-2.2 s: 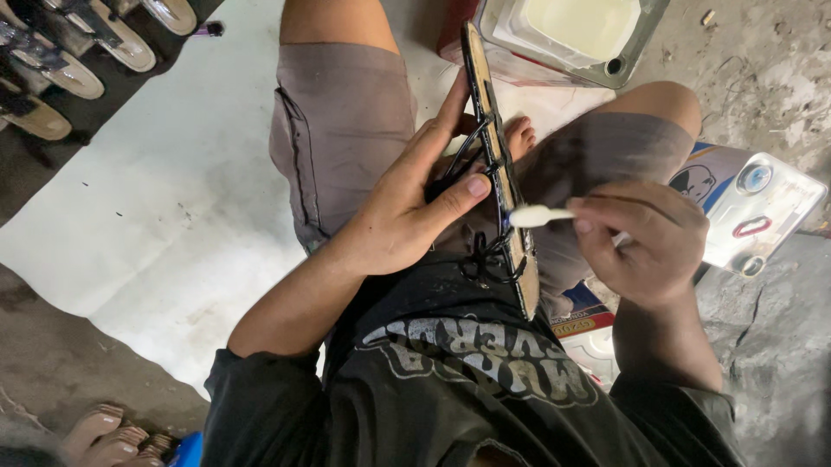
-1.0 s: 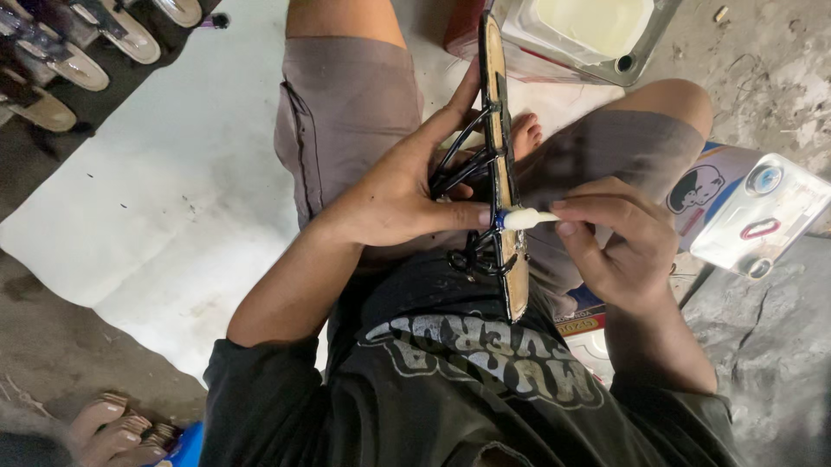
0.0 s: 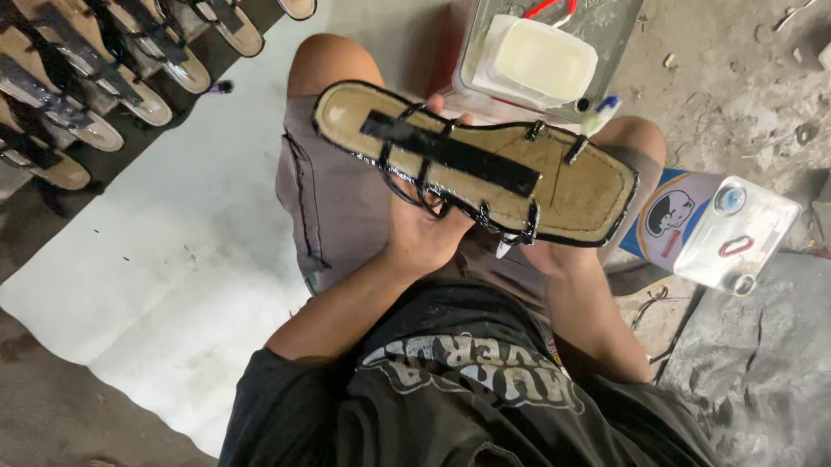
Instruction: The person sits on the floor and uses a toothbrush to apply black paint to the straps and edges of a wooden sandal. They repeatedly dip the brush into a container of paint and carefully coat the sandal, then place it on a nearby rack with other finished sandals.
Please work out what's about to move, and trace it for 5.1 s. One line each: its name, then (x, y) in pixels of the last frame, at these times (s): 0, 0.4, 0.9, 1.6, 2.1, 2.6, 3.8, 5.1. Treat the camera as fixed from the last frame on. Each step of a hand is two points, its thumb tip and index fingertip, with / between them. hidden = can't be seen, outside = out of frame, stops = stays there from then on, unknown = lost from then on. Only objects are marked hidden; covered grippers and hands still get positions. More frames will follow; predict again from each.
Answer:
wooden sandal with black straps: (474, 162) (526, 164) (492, 136) hidden hidden (42, 256) outside outside
wooden sandal with black straps: hidden hidden hidden hidden hidden hidden outside (450, 188)
white and blue toothbrush: (595, 122) (665, 69) outside (623, 28) outside outside (616, 76) (594, 96)
left hand: (481, 200)/(430, 118) (472, 254)/(450, 181) (412, 216)/(333, 134) unknown
right hand: (584, 180)/(537, 153) (625, 159)/(585, 123) (507, 127)/(523, 116) (588, 27)/outside outside outside (563, 85)/(584, 85) (592, 98)/(598, 74)

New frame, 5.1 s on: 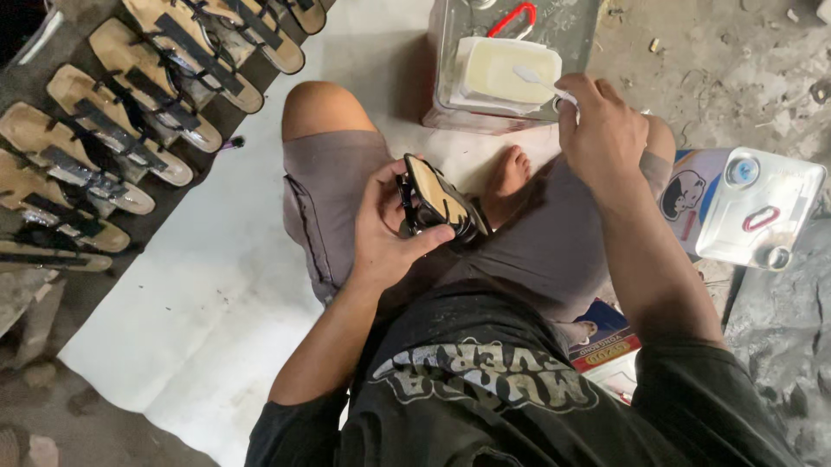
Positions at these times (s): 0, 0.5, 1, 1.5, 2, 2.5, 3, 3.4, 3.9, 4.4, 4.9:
wooden sandal with black straps: (439, 198) (441, 185) (454, 177) (464, 188) (475, 208) (465, 220) (480, 241) (466, 252) (464, 254) (465, 274) (457, 283)
white and blue toothbrush: (561, 93) (561, 156) (504, 203) (510, 233) (508, 228) (512, 224) (518, 203) (507, 213) (507, 218) (492, 198) (552, 97)
left hand: (448, 234)/(408, 167) (466, 241)/(416, 187) (476, 252)/(456, 220) (480, 266)/(453, 229) (483, 278)/(461, 223) (486, 283)/(452, 190) (473, 260)/(463, 172) (446, 239)/(454, 154) (442, 224)/(448, 155) (422, 224)/(464, 195) (409, 244)/(472, 222)
right hand: (560, 96)/(561, 73) (574, 163)/(572, 152) (523, 217)/(528, 202) (522, 231)/(525, 218) (518, 232)/(522, 220) (521, 233)/(525, 221) (523, 207)/(533, 198) (519, 208)/(528, 200) (530, 206)/(536, 200) (506, 199)/(509, 188) (547, 100)/(543, 91)

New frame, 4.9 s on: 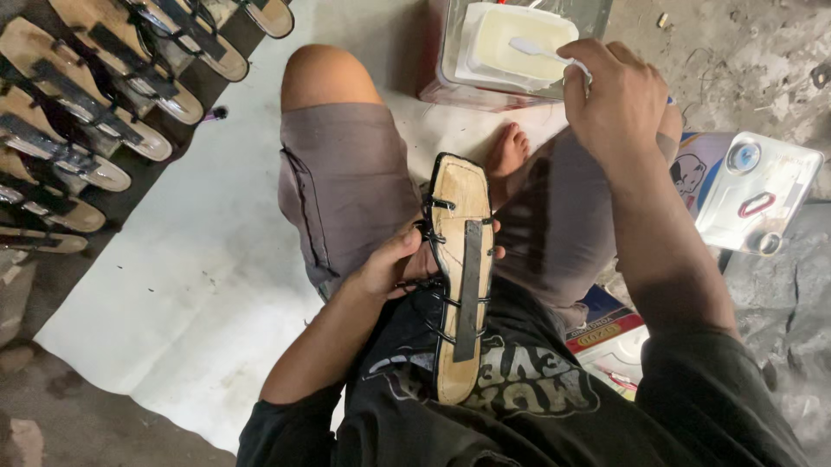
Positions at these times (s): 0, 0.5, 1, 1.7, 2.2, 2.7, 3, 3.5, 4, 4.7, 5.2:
wooden sandal with black straps: (461, 275) (460, 240) (476, 251) (480, 246) (478, 238) (478, 238) (445, 226) (423, 179) (432, 121) (457, 174) (438, 166)
white and blue toothbrush: (571, 62) (556, 130) (505, 200) (506, 216) (509, 209) (511, 212) (493, 243) (545, 254) (548, 208) (496, 205) (566, 63)
left hand: (409, 235)/(478, 207) (421, 195)/(435, 149) (462, 228)/(455, 150) (442, 207)/(439, 149) (454, 209)/(430, 141) (439, 199)/(436, 140) (387, 187)/(434, 167) (350, 154)/(396, 105) (397, 241)/(458, 169) (412, 204)/(476, 216) (403, 182)/(458, 192)
right hand: (566, 66)/(561, 55) (564, 131)/(562, 121) (522, 196)/(526, 189) (522, 207)/(526, 201) (530, 204)/(536, 198) (527, 207)/(531, 198) (511, 237)/(508, 225) (513, 271)/(503, 232) (492, 235)/(492, 204) (528, 189)/(525, 181) (583, 68)/(572, 61)

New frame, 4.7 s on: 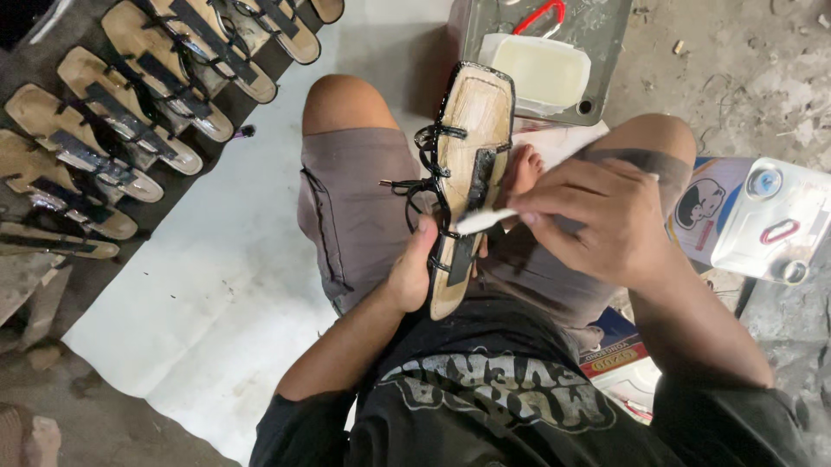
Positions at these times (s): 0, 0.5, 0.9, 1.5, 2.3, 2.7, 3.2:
wooden sandal with black straps: (465, 188) (447, 180) (463, 171) (466, 168) (456, 160) (460, 160) (446, 162)
white and blue toothbrush: (500, 215) (568, 86) (525, 183) (504, 198) (496, 210) (500, 210) (483, 251)
left hand: (421, 215)/(483, 228) (414, 195)/(466, 205) (434, 200)/(459, 167) (442, 209)/(466, 164) (436, 203)/(451, 156) (436, 199)/(454, 156) (416, 198)/(449, 162)
right hand: (530, 201)/(526, 193) (585, 91)/(574, 84) (541, 187)/(541, 177) (522, 193)/(524, 187) (518, 211)/(518, 204) (517, 211)/(520, 203) (505, 237)/(505, 229)

